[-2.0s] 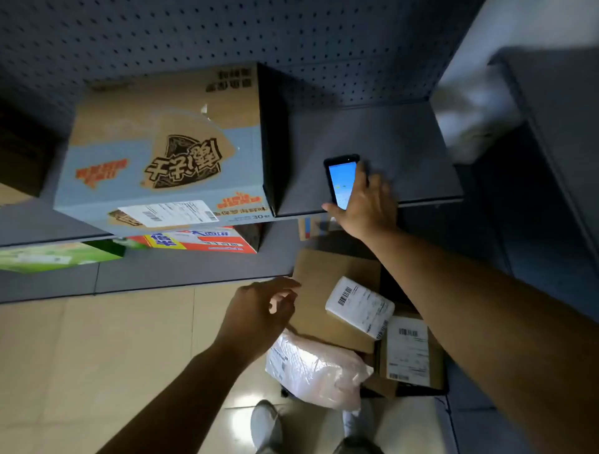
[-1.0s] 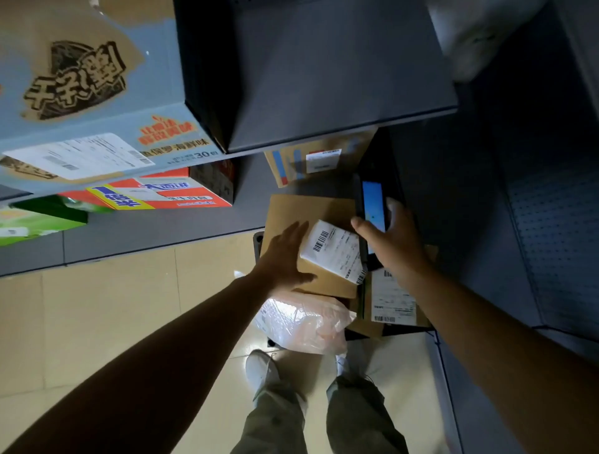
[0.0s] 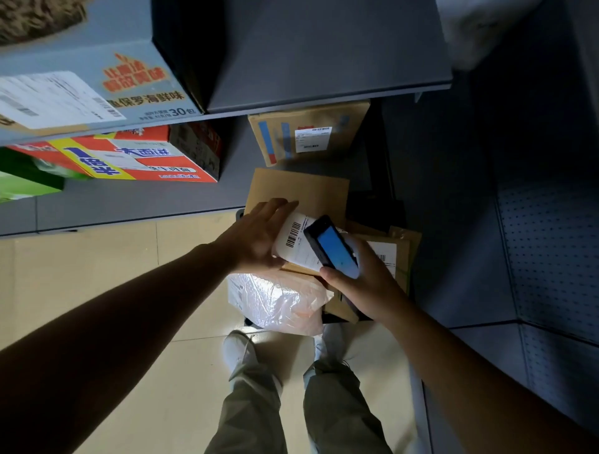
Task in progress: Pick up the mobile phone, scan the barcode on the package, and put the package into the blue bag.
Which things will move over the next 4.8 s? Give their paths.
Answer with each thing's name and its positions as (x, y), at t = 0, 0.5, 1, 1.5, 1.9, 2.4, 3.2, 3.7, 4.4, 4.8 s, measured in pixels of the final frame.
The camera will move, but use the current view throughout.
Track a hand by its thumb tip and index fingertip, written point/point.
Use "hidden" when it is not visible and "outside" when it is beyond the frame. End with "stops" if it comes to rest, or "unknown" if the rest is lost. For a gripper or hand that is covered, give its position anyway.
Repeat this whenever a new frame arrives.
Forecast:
black mobile phone scanner: (335, 251) (323, 264) (255, 314) outside hidden hidden hidden hidden outside outside
small white labeled package: (299, 241) (271, 246) (138, 314) hidden hidden hidden hidden hidden outside outside
left hand: (286, 265)/(294, 201) (260, 274)/(272, 202) (163, 336)/(143, 222) outside unknown
right hand: (320, 271)/(328, 237) (318, 294)/(332, 238) (262, 374)/(258, 266) outside unknown

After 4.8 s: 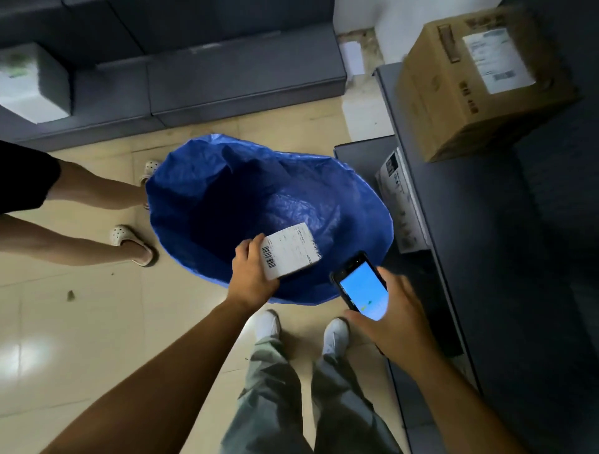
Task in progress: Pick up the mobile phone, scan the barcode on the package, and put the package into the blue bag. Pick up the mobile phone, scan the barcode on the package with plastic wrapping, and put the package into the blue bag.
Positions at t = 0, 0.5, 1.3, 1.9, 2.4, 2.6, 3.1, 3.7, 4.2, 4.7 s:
black mobile phone scanner: (364, 288) (359, 285) (442, 435) hidden hidden hidden hidden hidden hidden outside
left hand: (281, 282)/(259, 237) (281, 280)/(262, 234) (333, 340)/(368, 252) unknown
right hand: (344, 312)/(371, 270) (337, 313)/(369, 261) outside/(512, 403) unknown

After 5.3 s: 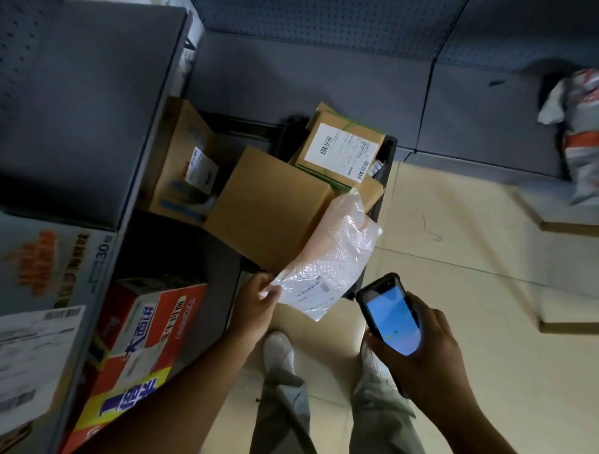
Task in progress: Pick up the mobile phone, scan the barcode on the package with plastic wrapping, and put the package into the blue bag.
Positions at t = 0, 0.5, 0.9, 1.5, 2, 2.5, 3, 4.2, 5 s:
black mobile phone scanner: (392, 318) (497, 396) hidden hidden hidden hidden hidden hidden hidden
pale pink plastic-wrapped package: (328, 257) (329, 265) (278, 228) (193, 328) outside outside outside outside outside
left hand: (282, 287)/(280, 286) (297, 287)/(289, 266) outside/(93, 449) unknown
right hand: (366, 342)/(403, 294) (451, 448)/(502, 358) unknown

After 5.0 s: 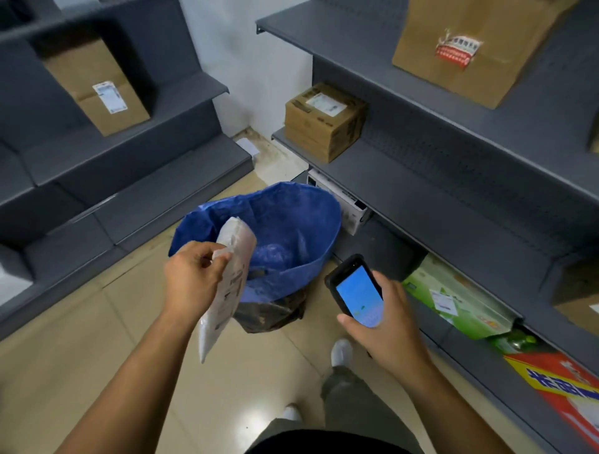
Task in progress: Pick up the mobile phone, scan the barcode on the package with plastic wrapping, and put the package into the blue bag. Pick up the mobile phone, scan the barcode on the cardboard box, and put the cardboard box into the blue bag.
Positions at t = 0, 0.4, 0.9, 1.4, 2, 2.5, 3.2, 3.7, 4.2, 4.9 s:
black mobile phone scanner: (359, 294) (349, 206) (341, 185) (315, 186) (334, 199) (581, 316) outside outside outside hidden
pale pink plastic-wrapped package: (228, 281) (234, 277) (261, 275) (283, 263) (283, 263) (283, 263) hidden hidden hidden hidden
left hand: (227, 252)/(228, 254) (229, 203)/(233, 207) (255, 195)/(257, 199) (254, 194)/(252, 188) (300, 190)/(301, 172) (531, 283)/(536, 252) outside outside outside outside
right hand: (337, 317)/(367, 271) (334, 222)/(354, 191) (327, 197)/(348, 175) (300, 200)/(324, 174) (311, 213)/(346, 182) (535, 324)/outside outside outside outside unknown

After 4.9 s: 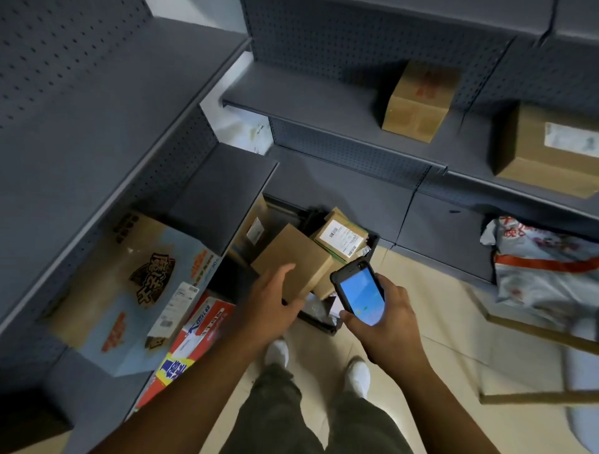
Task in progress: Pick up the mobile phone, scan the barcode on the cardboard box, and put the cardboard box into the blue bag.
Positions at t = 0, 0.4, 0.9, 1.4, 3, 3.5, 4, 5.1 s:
black mobile phone scanner: (361, 295) (346, 278) (334, 297) (333, 297) (316, 294) (315, 281) (315, 265) (323, 281)
flat square cardboard box: (293, 259) (293, 259) (292, 260) (291, 262) (304, 271) (297, 264) (300, 269) (294, 291)
left hand: (302, 295)/(294, 260) (297, 280)/(292, 259) (308, 295)/(294, 261) (307, 292)/(294, 259) (266, 261)/(264, 264) (267, 255)/(261, 248) (275, 288)/(270, 257) (263, 276)/(264, 285)
right hand: (337, 314)/(370, 276) (331, 294)/(352, 266) (320, 308)/(339, 288) (320, 308)/(337, 290) (303, 306)/(318, 287) (304, 291)/(316, 277) (301, 276)/(315, 258) (310, 294)/(327, 273)

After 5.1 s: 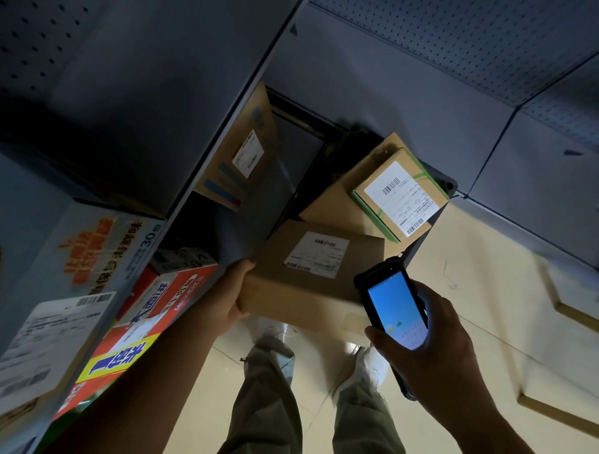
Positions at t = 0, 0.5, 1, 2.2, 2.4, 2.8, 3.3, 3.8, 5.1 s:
black mobile phone scanner: (397, 309) (392, 314) (366, 315) (158, 147) (158, 147) (158, 147) (158, 147) (158, 147) hidden
flat square cardboard box: (314, 276) (308, 261) (310, 250) (295, 271) (344, 315) outside hidden hidden hidden
left hand: (260, 259)/(261, 268) (267, 322)/(244, 269) (280, 324)/(247, 268) (264, 359)/(245, 303) (296, 418)/(266, 357) unknown
right hand: (364, 334)/(402, 283) (368, 336)/(402, 300) (339, 342)/(375, 295) (177, 169)/(188, 90) (333, 213)/(376, 130) unknown

